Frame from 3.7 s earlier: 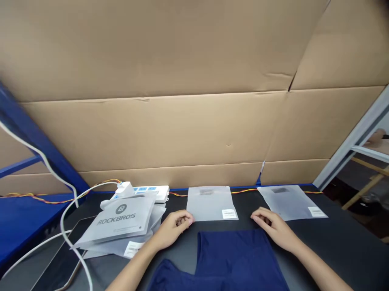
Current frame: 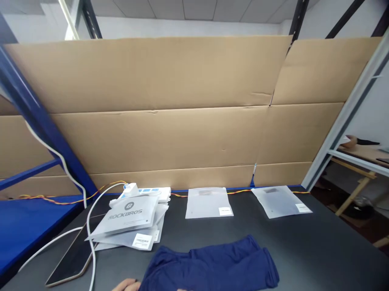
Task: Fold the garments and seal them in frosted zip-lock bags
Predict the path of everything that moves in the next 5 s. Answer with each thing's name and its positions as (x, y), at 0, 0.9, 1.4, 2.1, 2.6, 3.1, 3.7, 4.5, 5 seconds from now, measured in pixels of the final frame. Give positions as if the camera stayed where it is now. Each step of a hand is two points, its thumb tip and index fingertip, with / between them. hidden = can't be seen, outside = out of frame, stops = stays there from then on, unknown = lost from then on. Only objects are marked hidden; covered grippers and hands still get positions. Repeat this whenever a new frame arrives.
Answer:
navy blue garment: hidden hidden (233, 259) (267, 263) (258, 241) (230, 221) (221, 223) (224, 242) (217, 235)
frosted zip bag with white label: (208, 203) (208, 203) (208, 203) (208, 208) (201, 250) (201, 270) (205, 265) (210, 275) (205, 270)

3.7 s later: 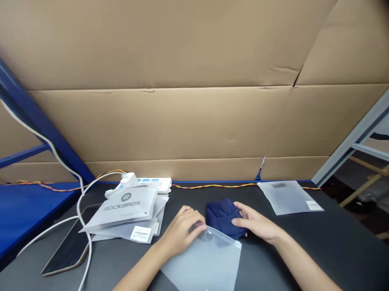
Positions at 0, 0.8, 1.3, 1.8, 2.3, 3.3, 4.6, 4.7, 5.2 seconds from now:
navy blue garment: (224, 218) (227, 238) (219, 231) (214, 223) (216, 235) (213, 261) hidden hidden hidden
frosted zip bag with white label: (205, 262) (211, 272) (206, 267) (204, 260) (210, 262) (212, 266) (224, 277) (223, 277) (226, 274)
left hand: (205, 225)/(205, 229) (214, 239)/(212, 240) (209, 231)/(206, 233) (198, 229)/(200, 225) (200, 226)/(202, 230) (199, 227)/(199, 232) (214, 245)/(214, 246) (215, 248)/(214, 248) (212, 246)/(212, 249)
right hand: (230, 219)/(226, 207) (229, 253)/(222, 240) (221, 234)/(216, 220) (226, 238)/(220, 220) (237, 245)/(221, 231) (238, 248)/(225, 242) (215, 249)/(213, 237) (214, 251)/(212, 236) (218, 240)/(219, 232)

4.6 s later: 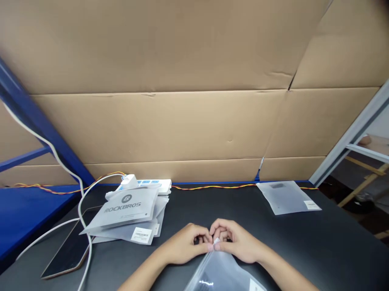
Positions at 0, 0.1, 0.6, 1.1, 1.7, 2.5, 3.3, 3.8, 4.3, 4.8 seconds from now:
navy blue garment: hidden hidden hidden (231, 250) (205, 243) hidden hidden hidden hidden hidden
frosted zip bag with white label: (224, 276) (223, 276) (226, 273) (229, 250) (205, 240) (278, 188) (286, 189) stops
left hand: (214, 245)/(214, 246) (215, 247)/(214, 248) (212, 246)/(212, 249) (201, 246)/(200, 245) (202, 214)/(199, 220) (208, 234)/(209, 241) (204, 235)/(212, 223) (204, 235)/(213, 223) unknown
right hand: (215, 248)/(213, 237) (214, 250)/(212, 236) (218, 240)/(219, 232) (236, 206)/(242, 208) (219, 225)/(220, 200) (281, 182)/(281, 177) (222, 219)/(214, 210) stops

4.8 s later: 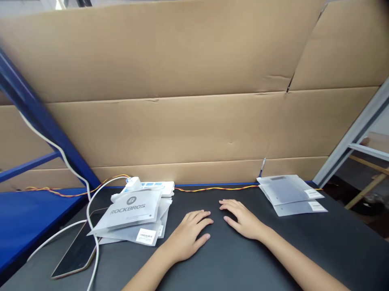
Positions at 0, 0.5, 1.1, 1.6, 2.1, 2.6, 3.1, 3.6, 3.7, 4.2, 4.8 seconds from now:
frosted ROCKBROS zip bag: (129, 209) (129, 209) (124, 210) (123, 212) (226, 251) (225, 271) (196, 240) (213, 266) (215, 266) (235, 242) (210, 195)
black garment: hidden hidden hidden hidden hidden hidden hidden (233, 245) (233, 243) (239, 197) (247, 198)
left hand: (207, 236)/(215, 224) (206, 235)/(214, 225) (162, 212)/(164, 191) (157, 197)/(164, 190) (237, 287)/(253, 288) (215, 234)/(208, 245) (184, 199)/(183, 210) (206, 221)/(208, 231) (208, 224)/(211, 234) (212, 243)/(221, 225) (207, 209)/(210, 198)
right hand: (227, 219)/(220, 212) (227, 218)/(220, 211) (227, 218)/(220, 211) (226, 218)/(220, 211) (221, 228)/(219, 227) (214, 231)/(220, 240) (228, 221)/(234, 227) (227, 267)/(218, 257) (229, 255)/(224, 252) (245, 193)/(243, 190) (256, 195)/(252, 192)

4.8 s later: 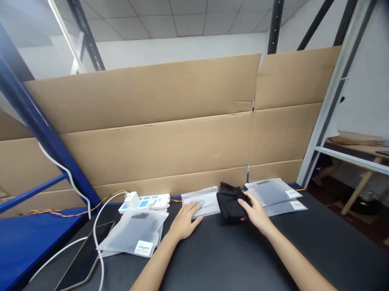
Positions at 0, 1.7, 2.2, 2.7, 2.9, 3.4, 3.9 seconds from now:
black garment: (232, 202) (220, 271) (222, 273) (224, 275) (213, 258) (212, 251) (212, 251)
left hand: (200, 216)/(203, 206) (175, 271)/(175, 253) unknown
right hand: (239, 199)/(238, 197) (262, 253)/(263, 253) unknown

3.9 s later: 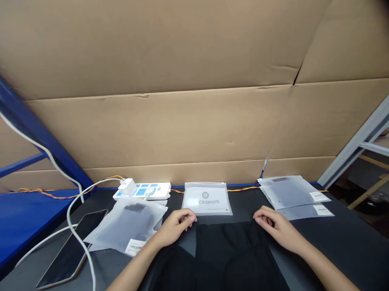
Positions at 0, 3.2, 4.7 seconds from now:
black garment: (219, 259) hidden (233, 268)

